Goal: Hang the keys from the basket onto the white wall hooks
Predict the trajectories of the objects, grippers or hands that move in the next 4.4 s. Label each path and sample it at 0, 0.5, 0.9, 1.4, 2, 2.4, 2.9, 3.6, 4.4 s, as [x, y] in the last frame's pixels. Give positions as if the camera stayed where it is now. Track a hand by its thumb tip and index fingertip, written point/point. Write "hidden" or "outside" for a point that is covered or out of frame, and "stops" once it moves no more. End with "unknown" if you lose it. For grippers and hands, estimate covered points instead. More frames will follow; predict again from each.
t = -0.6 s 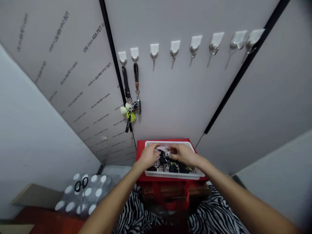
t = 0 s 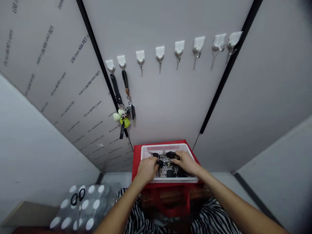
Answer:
bunch of metal keys with brass bell: [185, 168] [185, 168] [185, 168] [168, 160] [165, 155] [157, 151] [149, 117] [144, 86] [143, 86]
left hand: [157, 166]/[159, 162] [161, 165]/[163, 159] [167, 162]/[168, 161] [163, 152]/[164, 153] [154, 141]/[154, 143] [147, 135]/[148, 136] [137, 111]/[139, 110] [137, 87]/[138, 79] [161, 167]/[158, 163]
right hand: [170, 159]/[172, 161] [172, 146]/[174, 153] [177, 155]/[174, 152] [168, 157]/[165, 158] [165, 150]/[161, 150] [158, 142]/[154, 146] [148, 103]/[149, 106] [147, 73]/[144, 71] [165, 166]/[160, 163]

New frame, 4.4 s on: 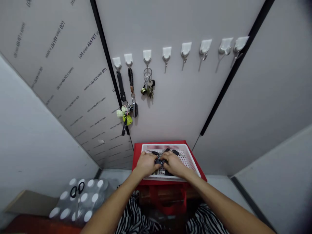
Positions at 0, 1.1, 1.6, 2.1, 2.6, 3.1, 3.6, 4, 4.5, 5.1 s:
black keys on silver clip: [160, 162] [165, 148] [165, 87] stops
black fob and keys on large ring: hidden hidden hidden [155, 155] [159, 155] [158, 153] [160, 153] [177, 112] [185, 68] [181, 77]
left hand: [160, 165]/[158, 161] [161, 136]/[165, 140] [164, 70]/[166, 72] [164, 91]/[163, 87] [155, 155]/[157, 150] [157, 155]/[158, 153] [159, 151]/[160, 148] [175, 118]/[175, 112] [187, 73]/[185, 66] [164, 149]/[166, 142]
right hand: [165, 164]/[160, 161] [163, 132]/[164, 130] [167, 61]/[167, 60] [173, 76]/[170, 71] [164, 155]/[162, 152] [162, 156]/[160, 154] [161, 149]/[159, 149] [181, 105]/[181, 107] [190, 56]/[191, 60] [180, 157]/[177, 156]

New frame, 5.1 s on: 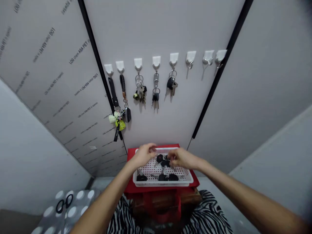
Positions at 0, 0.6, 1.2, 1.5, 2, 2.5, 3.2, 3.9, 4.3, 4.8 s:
small ring of black-headed keys: hidden [160, 162] [156, 159] [172, 133] [191, 73] [188, 80] stops
keys with red-button black remote: hidden hidden hidden [162, 156] [162, 156] [162, 156] [161, 160] [161, 157] [173, 132] [203, 79]
left hand: [157, 154]/[158, 146] [155, 163]/[157, 162] [155, 152]/[154, 153] [168, 133]/[171, 130] [194, 75]/[195, 67] [173, 119]/[173, 110] [157, 164]/[159, 159] [158, 159]/[161, 157] [169, 136]/[172, 131] [202, 89]/[202, 80]
right hand: [173, 161]/[169, 160] [162, 163]/[160, 164] [161, 158]/[160, 161] [174, 125]/[175, 129] [199, 57]/[201, 59] [197, 94]/[194, 92] [164, 162]/[162, 159] [166, 153]/[166, 157] [177, 127]/[176, 131] [209, 66]/[207, 71]

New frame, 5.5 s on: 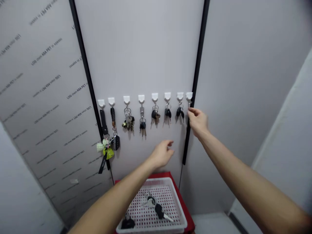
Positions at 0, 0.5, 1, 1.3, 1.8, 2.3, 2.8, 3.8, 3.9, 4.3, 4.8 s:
black strap keychain with green charms: [106, 143] [106, 143] [106, 143] [106, 143] [106, 143] [106, 143] [106, 143] [106, 143] [106, 143] [110, 139] [86, 125]
car fob with braided leather strap: [115, 130] [115, 130] [115, 130] [115, 130] [115, 130] [115, 130] [115, 130] [115, 130] [115, 130] [115, 131] [98, 119]
bunch of metal keys with brass bell: [128, 121] [128, 121] [128, 121] [128, 121] [128, 121] [128, 121] [128, 121] [128, 121] [128, 121] [124, 122] [117, 125]
black and silver key bunch: [156, 207] [153, 206] [155, 196] [164, 175] [186, 123] [192, 109] [190, 112] stops
left hand: [173, 151]/[173, 143] [148, 208]/[152, 206] [150, 198]/[152, 198] [162, 172]/[163, 170] [187, 128]/[182, 119] [194, 120]/[191, 109] [182, 155]/[181, 145] [118, 126]/[109, 109] [108, 127]/[96, 116] [111, 129]/[110, 125] [103, 113]/[103, 111]
right hand: [188, 112]/[187, 110] [155, 212]/[152, 206] [155, 197]/[153, 199] [163, 169]/[161, 173] [189, 118]/[190, 120] [191, 102]/[193, 103] [196, 119]/[196, 118] [125, 126]/[128, 106] [128, 126]/[129, 116] [123, 115]/[125, 120] [113, 109]/[116, 115]

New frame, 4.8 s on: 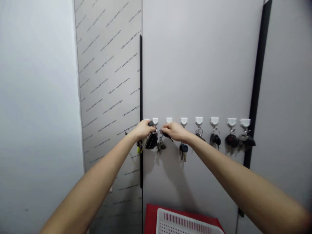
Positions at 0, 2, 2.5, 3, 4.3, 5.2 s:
black strap keychain with green charms: [142, 140] hidden outside [204, 232] stops
car fob with braided leather strap: [152, 136] [198, 232] outside outside outside hidden
black keys on silver clip: [183, 147] [183, 147] [183, 147] [183, 147] [200, 140] [198, 139]
black fob and keys on large ring: [199, 135] [199, 135] [199, 135] [193, 136] [198, 131] [213, 143]
small ring of black-headed keys: [215, 139] [215, 139] [215, 139] [215, 139] hidden [224, 126]
right hand: [162, 130]/[164, 135] [211, 223]/[206, 228] outside [195, 137]/[194, 133] [215, 122]/[211, 119] [225, 117]/[223, 121]

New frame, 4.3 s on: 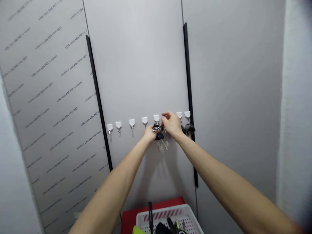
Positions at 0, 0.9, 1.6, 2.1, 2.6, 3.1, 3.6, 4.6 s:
black fob and keys on large ring: [157, 127] [169, 136] hidden hidden hidden hidden hidden hidden
small ring of black-headed keys: hidden [173, 120] [170, 125] [172, 124] [172, 131] [170, 113] hidden hidden
keys with red-button black remote: [183, 129] [183, 129] [183, 129] [183, 129] [183, 129] [187, 116] [196, 128] [193, 107]
black and silver key bunch: [190, 129] [190, 129] [190, 129] [190, 129] [190, 129] [190, 129] [195, 133] [197, 110]
left hand: [163, 129]/[162, 128] [161, 132]/[163, 132] [176, 229]/[179, 223] [162, 228]/[168, 225] [170, 140]/[164, 134] [174, 115]/[173, 119] unknown
right hand: [164, 119]/[163, 116] [172, 113]/[172, 116] [170, 116]/[171, 118] [171, 118]/[168, 118] [184, 120]/[183, 118] [188, 114]/[186, 111] [199, 128]/[193, 126] [195, 105]/[195, 109]

